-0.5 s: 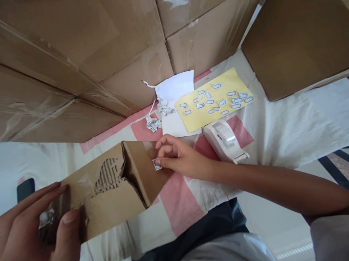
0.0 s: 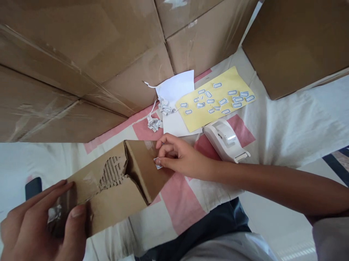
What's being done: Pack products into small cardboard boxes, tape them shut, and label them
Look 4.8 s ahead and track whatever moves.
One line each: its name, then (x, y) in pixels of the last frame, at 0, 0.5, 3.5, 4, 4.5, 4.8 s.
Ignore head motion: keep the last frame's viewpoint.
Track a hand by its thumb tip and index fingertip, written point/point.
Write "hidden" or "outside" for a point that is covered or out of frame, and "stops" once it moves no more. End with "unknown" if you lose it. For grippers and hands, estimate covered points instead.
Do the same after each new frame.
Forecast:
right hand: (152, 165)/(160, 151) (155, 171)/(166, 156) unknown

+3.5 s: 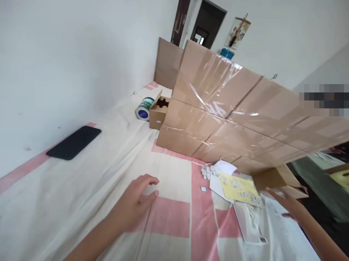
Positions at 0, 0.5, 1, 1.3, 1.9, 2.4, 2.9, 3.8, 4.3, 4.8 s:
long cardboard box with notched flaps: (160, 112) (160, 112) (161, 105) (155, 106) (143, 154) (203, 190) (202, 181) stops
green can: (145, 109) (145, 107) (137, 108) (132, 109) (109, 219) (183, 238) (187, 229) (181, 229) stops
yellow sticker sheet: (240, 189) (240, 189) (240, 189) (240, 189) (240, 189) (240, 189) (228, 170) (242, 189) (247, 190) (247, 189)
left hand: (154, 189)/(156, 184) (144, 108)/(140, 107) unknown

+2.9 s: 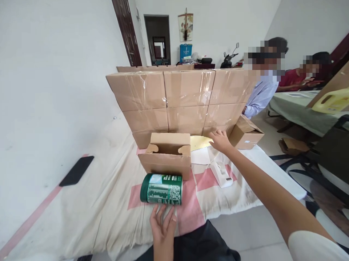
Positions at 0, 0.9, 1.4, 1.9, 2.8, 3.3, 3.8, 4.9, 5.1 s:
long cardboard box with notched flaps: (166, 154) (166, 154) (166, 154) (166, 154) (175, 157) (165, 184) (161, 186) (160, 177) (160, 174)
green can: (161, 189) (161, 192) (161, 192) (161, 192) (153, 218) (136, 161) (166, 175) (163, 179) (163, 179)
yellow sticker sheet: (201, 142) (220, 152) (223, 151) (221, 150) (223, 152) stops
left hand: (172, 213)/(158, 205) (165, 217)/(157, 211) (163, 215)/(158, 211) (161, 221)/(157, 220) (140, 236)/(150, 215) (126, 188)/(113, 151) (159, 191)/(160, 163) (143, 182)/(146, 179) (105, 194)/(117, 166)
right hand: (212, 141)/(209, 136) (212, 149)/(208, 144) (213, 144)/(212, 143) (213, 147)/(211, 146) (184, 170)/(184, 169) (193, 184)/(194, 190) (189, 184)/(187, 187) (182, 183)/(185, 177) (184, 183)/(200, 159)

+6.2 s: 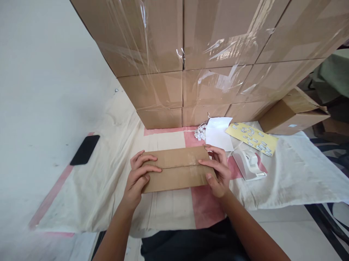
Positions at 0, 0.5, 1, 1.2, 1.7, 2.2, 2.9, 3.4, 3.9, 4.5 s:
long cardboard box with notched flaps: (176, 169) (184, 167) (186, 165) (183, 171) stops
strip of clear tape: hidden hidden hidden hidden hidden hidden hidden hidden (265, 186) (270, 210)
left hand: (148, 175)/(158, 173) (164, 179)/(174, 165) (191, 195)/(192, 171) (260, 230)/(271, 209) (254, 183)/(254, 154) (254, 183)/(254, 153) (252, 181)/(254, 153) (254, 180)/(253, 153) (256, 182)/(253, 153) (277, 216)/(259, 179)
right hand: (207, 171)/(198, 163) (213, 167)/(204, 161) (270, 155)/(262, 159) (275, 165)/(268, 171) (260, 166)/(262, 175) (265, 173)/(270, 183) (263, 180)/(273, 194) (258, 179)/(271, 190) (261, 185)/(271, 196) (267, 211)/(272, 220)

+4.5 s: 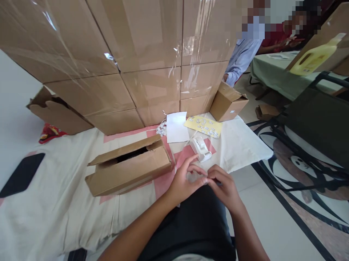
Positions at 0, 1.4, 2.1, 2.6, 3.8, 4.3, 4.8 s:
long cardboard box with notched flaps: (130, 165) (130, 165) (135, 160) (139, 159) (137, 163) (135, 166) (132, 160)
strip of clear tape: (206, 178) hidden (106, 171) (108, 165) hidden hidden hidden
left hand: (208, 180)/(199, 157) (150, 213)/(150, 210) (101, 170)/(101, 160) (110, 171)/(117, 155) (113, 161)/(111, 152) (115, 160)/(113, 152) (125, 180)/(125, 163)
right hand: (205, 179)/(209, 185) (180, 176)/(185, 183) (157, 156)/(147, 147) (157, 155)/(148, 149) (155, 164)/(148, 151) (186, 136)/(183, 129) (203, 125)/(198, 125)

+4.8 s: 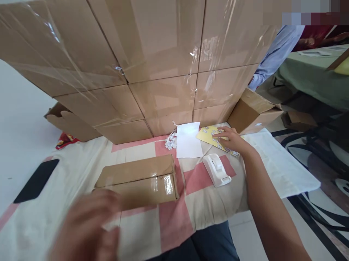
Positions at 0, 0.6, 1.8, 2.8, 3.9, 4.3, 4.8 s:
yellow sticker sheet: (218, 138) (220, 139) (220, 139) (212, 152) stops
left hand: (119, 224)/(119, 206) (231, 255)/(231, 253) (236, 254)/(228, 245) (165, 209)/(169, 210) (163, 204)/(166, 207) (171, 215)/(164, 202) (167, 211)/(162, 206)
right hand: (219, 138)/(212, 137) (210, 133)/(201, 131) (210, 136)/(211, 137) (177, 212)/(176, 217) (170, 208)/(168, 216) (175, 214)/(163, 217) (176, 211)/(161, 213)

